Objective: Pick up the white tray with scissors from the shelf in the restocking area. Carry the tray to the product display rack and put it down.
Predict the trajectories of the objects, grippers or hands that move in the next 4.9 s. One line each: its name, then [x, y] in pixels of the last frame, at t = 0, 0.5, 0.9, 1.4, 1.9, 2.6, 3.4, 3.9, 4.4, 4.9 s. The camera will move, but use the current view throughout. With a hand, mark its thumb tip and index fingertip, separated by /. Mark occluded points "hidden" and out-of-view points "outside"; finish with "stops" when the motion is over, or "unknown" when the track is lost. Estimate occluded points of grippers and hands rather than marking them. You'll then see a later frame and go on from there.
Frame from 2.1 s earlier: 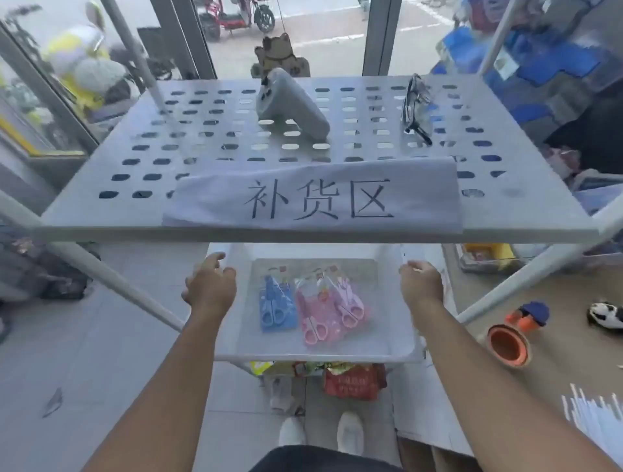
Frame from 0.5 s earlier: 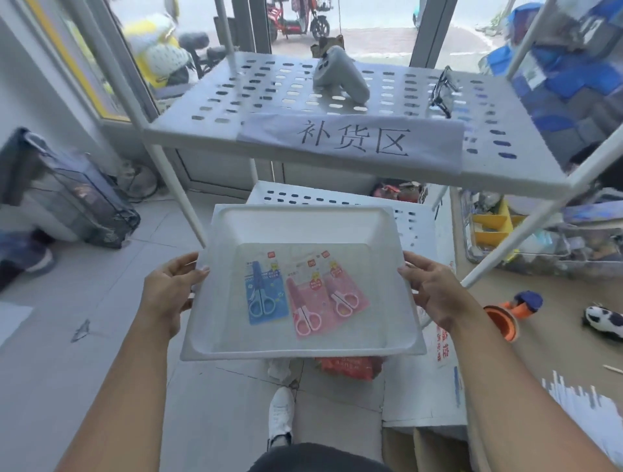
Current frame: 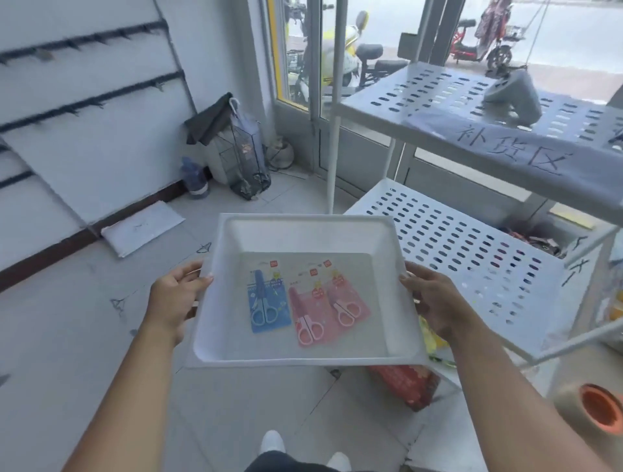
white plastic tray: [307, 290] [66, 365] outside outside outside outside outside outside outside outside
left hand: [211, 276]/[206, 263] outside outside outside outside outside outside outside outside outside
right hand: [402, 279]/[393, 263] [189, 292]/[175, 284] outside outside outside outside outside outside outside outside

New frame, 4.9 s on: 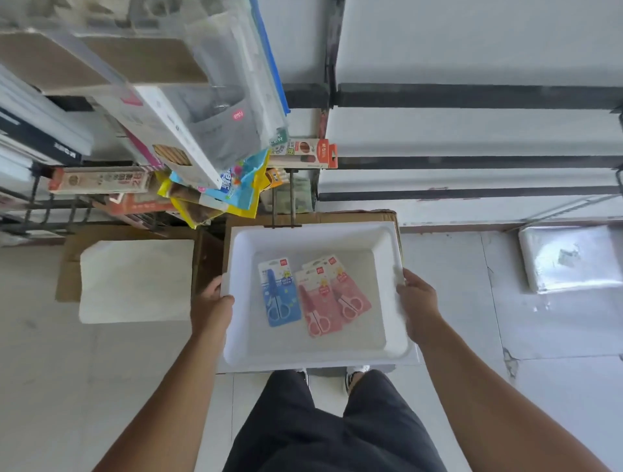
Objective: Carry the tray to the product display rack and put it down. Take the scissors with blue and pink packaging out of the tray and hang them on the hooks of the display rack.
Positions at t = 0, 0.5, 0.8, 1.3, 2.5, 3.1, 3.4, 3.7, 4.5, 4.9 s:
blue packaged scissors: [279, 292] [279, 292] [280, 290] [288, 292] [271, 265] [374, 66] hidden hidden hidden hidden
pink packaged scissors: [319, 302] [319, 302] [319, 301] [323, 303] [356, 251] [554, 62] hidden hidden hidden hidden
left hand: [231, 303]/[231, 279] [247, 291]/[241, 273] [284, 288]/[268, 285] [293, 286]/[280, 281] [268, 271]/[258, 247] unknown
right hand: [402, 297]/[393, 271] [363, 290]/[366, 267] [331, 299]/[333, 280] [324, 294]/[334, 277] [370, 252]/[360, 247] unknown

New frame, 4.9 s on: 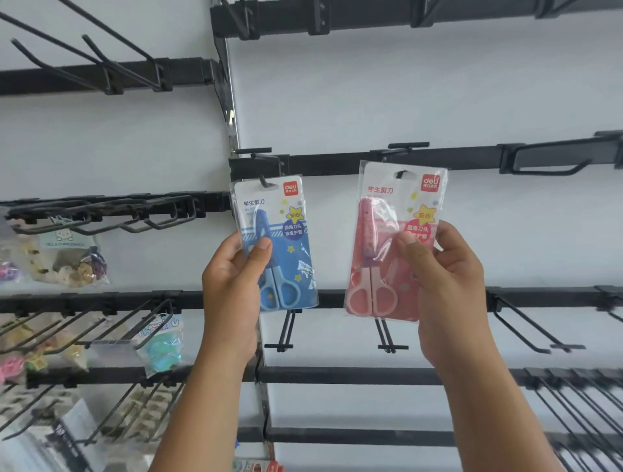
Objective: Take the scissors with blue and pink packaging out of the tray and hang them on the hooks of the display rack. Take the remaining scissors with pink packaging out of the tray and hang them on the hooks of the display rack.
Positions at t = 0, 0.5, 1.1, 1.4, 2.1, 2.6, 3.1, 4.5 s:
blue packaged scissors: [276, 243] [275, 240] [276, 238] [298, 255] stops
pink packaged scissors: [395, 241] [396, 245] [403, 234] stops
left hand: [267, 242]/[270, 227] [268, 241]/[272, 231] [263, 261]/[248, 244] [278, 290]/[265, 270] [221, 417]/[216, 386] outside outside outside
right hand: [403, 233]/[397, 227] [406, 233]/[398, 231] [421, 234]/[421, 223] [429, 267]/[438, 229] [292, 410]/[310, 362] outside outside outside

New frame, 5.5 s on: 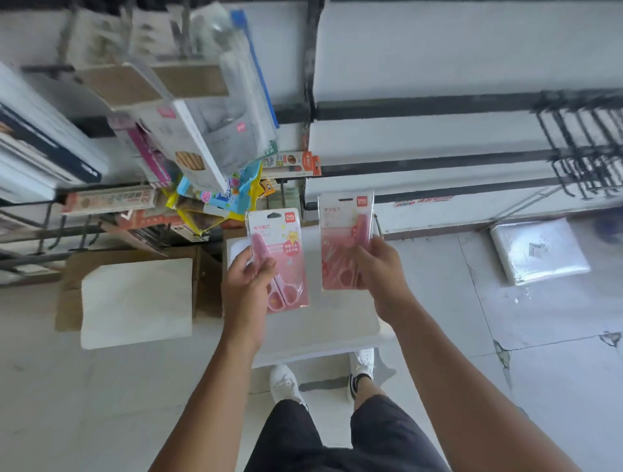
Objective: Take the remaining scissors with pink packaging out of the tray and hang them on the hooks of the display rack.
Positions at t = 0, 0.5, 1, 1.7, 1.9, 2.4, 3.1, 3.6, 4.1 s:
pink packaged scissors: [278, 260] [319, 182] hidden hidden hidden hidden hidden hidden hidden
pink packaged scissors: [347, 240] [459, 165] hidden hidden hidden hidden hidden hidden hidden
left hand: [275, 260]/[271, 245] [304, 182]/[305, 145] unknown
right hand: [348, 249]/[345, 247] [457, 181]/[439, 169] unknown

